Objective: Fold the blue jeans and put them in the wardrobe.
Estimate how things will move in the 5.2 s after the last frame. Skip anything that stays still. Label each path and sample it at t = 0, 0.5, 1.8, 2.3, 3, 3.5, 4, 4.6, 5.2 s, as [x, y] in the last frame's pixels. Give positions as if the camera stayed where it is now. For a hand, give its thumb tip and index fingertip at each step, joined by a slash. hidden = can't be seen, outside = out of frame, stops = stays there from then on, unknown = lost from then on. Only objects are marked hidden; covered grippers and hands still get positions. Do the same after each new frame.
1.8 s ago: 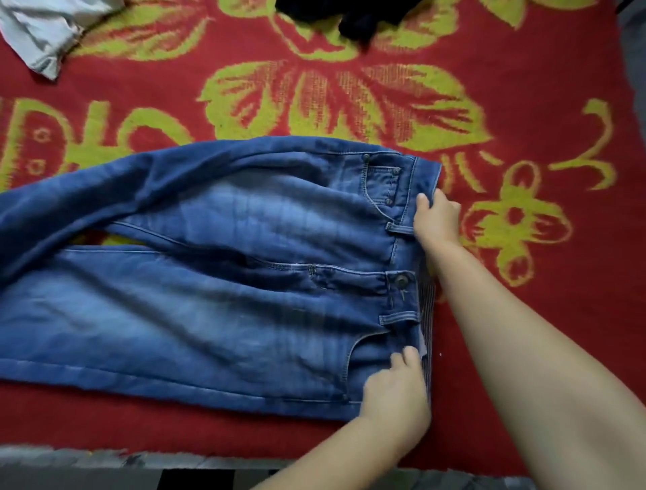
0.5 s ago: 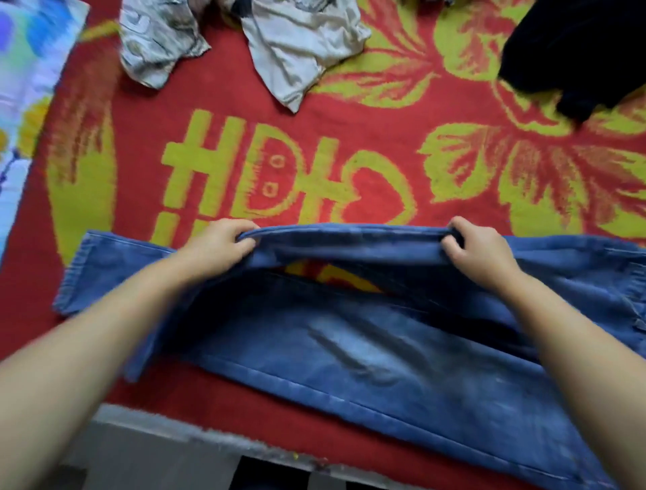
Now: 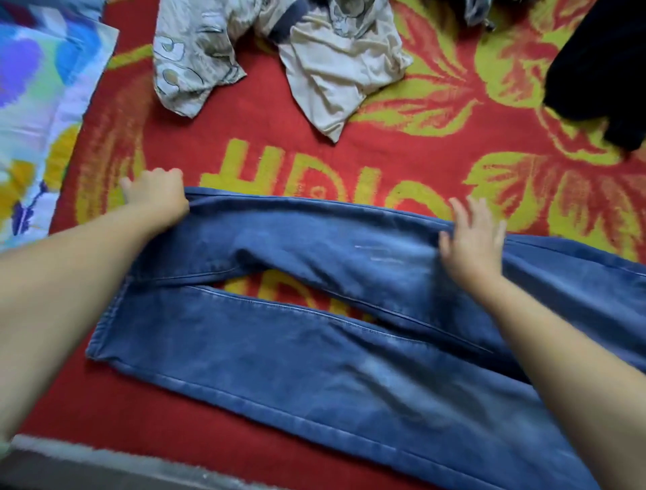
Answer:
blue jeans: [414, 318] [380, 311] [400, 347] [392, 341] [388, 391] [402, 418] [495, 446] [498, 460] [589, 472]
left hand: [181, 203]/[172, 188] [133, 196]/[134, 203] [131, 294]/[103, 265] [189, 198]/[196, 188] [102, 372]/[116, 357] [421, 387]/[415, 371] [481, 417]/[478, 392] [544, 484]/[529, 467] [590, 362]/[573, 380]
right hand: [446, 237]/[455, 203] [314, 275]/[301, 261] [319, 363]/[310, 333] [422, 240]/[423, 226] [368, 435]/[337, 407] [575, 345]/[536, 311] outside outside outside

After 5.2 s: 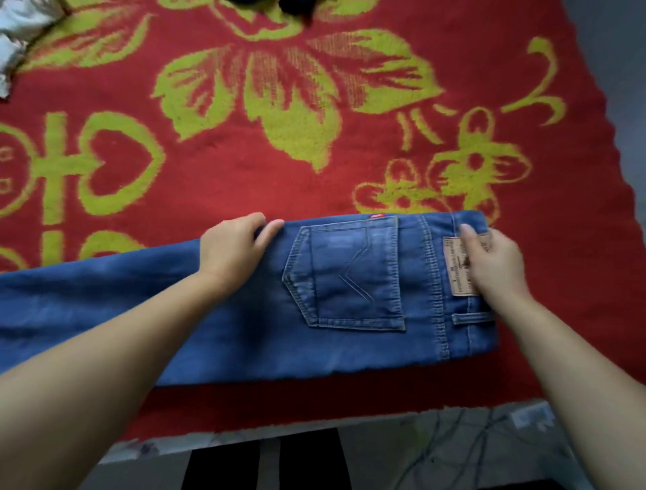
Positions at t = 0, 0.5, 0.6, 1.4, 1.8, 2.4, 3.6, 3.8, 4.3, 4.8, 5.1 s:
blue jeans: [232, 313] [225, 300] [225, 300] [222, 303] [175, 313] [71, 320] outside outside outside outside outside
left hand: [275, 220]/[256, 241] [273, 268]/[259, 235] [234, 253]/[216, 221] [340, 312]/[335, 269] [316, 264]/[319, 254] [88, 287]/[86, 279] outside outside outside outside outside
right hand: [461, 225]/[462, 246] [342, 269]/[341, 237] [363, 261]/[361, 228] [454, 260]/[458, 269] [401, 235]/[389, 224] [102, 333]/[101, 293] outside outside outside/[48, 280] outside outside

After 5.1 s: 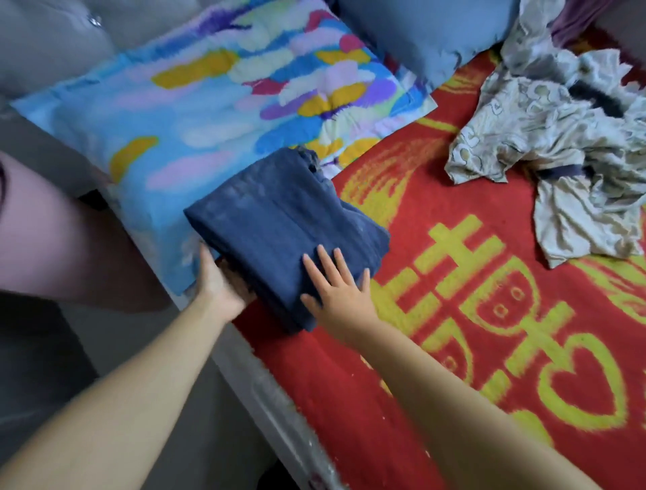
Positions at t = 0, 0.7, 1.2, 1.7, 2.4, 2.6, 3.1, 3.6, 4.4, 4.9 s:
blue jeans: [288, 232] [339, 280] [406, 317] [406, 317] [395, 309] [393, 311] [393, 330] hidden hidden outside
left hand: [206, 236]/[249, 236] [330, 328]/[316, 317] [379, 303]/[368, 270] [396, 260]/[382, 225] [365, 423]/[376, 348] [360, 412]/[371, 348] [341, 351]/[361, 298] outside unknown
right hand: [302, 293]/[306, 252] [405, 290]/[421, 305] [393, 296]/[396, 265] [403, 242]/[406, 214] [428, 392]/[404, 352] [419, 400]/[401, 350] [427, 352]/[395, 301] outside unknown

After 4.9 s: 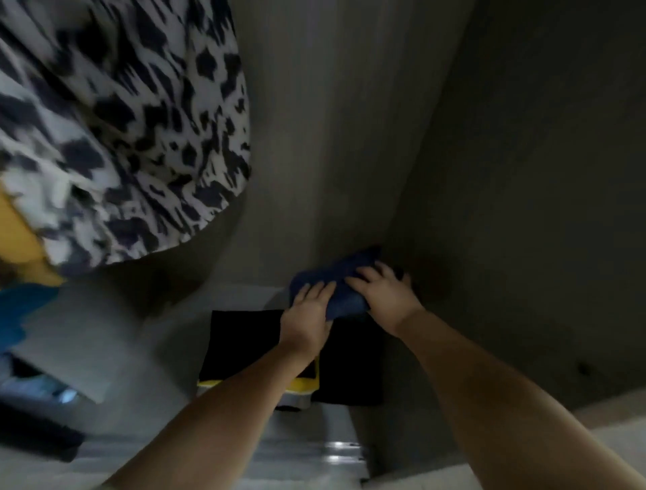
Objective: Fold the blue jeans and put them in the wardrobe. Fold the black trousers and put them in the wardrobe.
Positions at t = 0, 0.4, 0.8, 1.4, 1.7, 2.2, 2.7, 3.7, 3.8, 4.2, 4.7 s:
blue jeans: [338, 286] [349, 336] [348, 349] [348, 339] [351, 335] [338, 291] hidden hidden hidden hidden hidden
left hand: [328, 309]/[330, 275] [336, 364]/[344, 336] [332, 387]/[340, 365] [349, 378]/[357, 348] [352, 310]/[360, 279] [386, 161]/[406, 112] outside unknown
right hand: [367, 298]/[346, 274] [361, 361]/[354, 337] [354, 392]/[351, 367] [365, 372]/[366, 348] [374, 313]/[384, 301] [418, 159]/[438, 150] outside unknown

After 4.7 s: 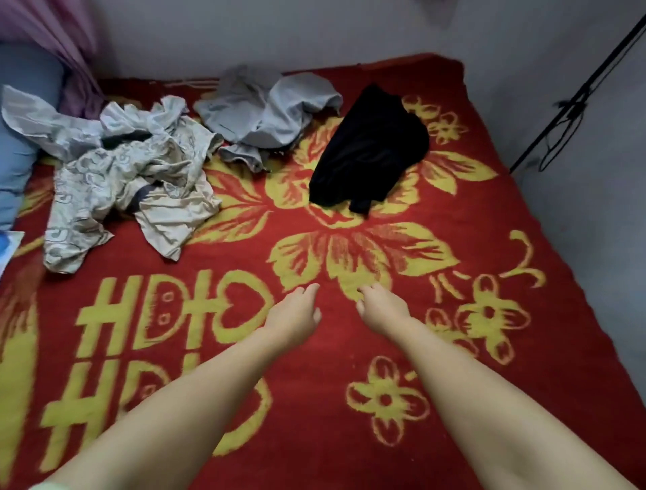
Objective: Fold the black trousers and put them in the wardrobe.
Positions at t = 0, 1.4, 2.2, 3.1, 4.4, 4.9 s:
black garment: [368, 150] [338, 183] [170, 269] [217, 125] [229, 232] [264, 233]
left hand: [318, 303]/[316, 279] [273, 245]/[282, 245] [43, 35]/[70, 84] outside outside unknown
right hand: [358, 294]/[360, 287] [335, 276]/[347, 254] [75, 182]/[103, 183] unknown

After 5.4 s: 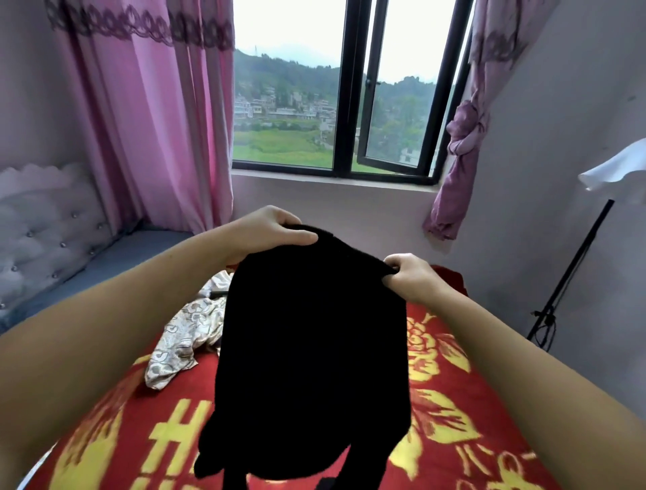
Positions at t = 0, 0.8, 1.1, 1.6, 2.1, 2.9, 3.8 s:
black garment: [313, 354] [231, 357] [282, 382] [340, 366] [302, 337] [325, 363] [306, 346]
left hand: [321, 234]/[310, 248] [231, 210]/[229, 220] [271, 313]/[279, 273] [291, 283]/[297, 285] [273, 238]/[270, 255] [310, 240]/[320, 248] [342, 224]/[341, 217]
right hand: [383, 276]/[379, 281] [308, 317]/[299, 322] [285, 275]/[281, 280] [343, 294]/[354, 293] [366, 251]/[362, 258] [308, 229]/[304, 247] [341, 319]/[337, 309]

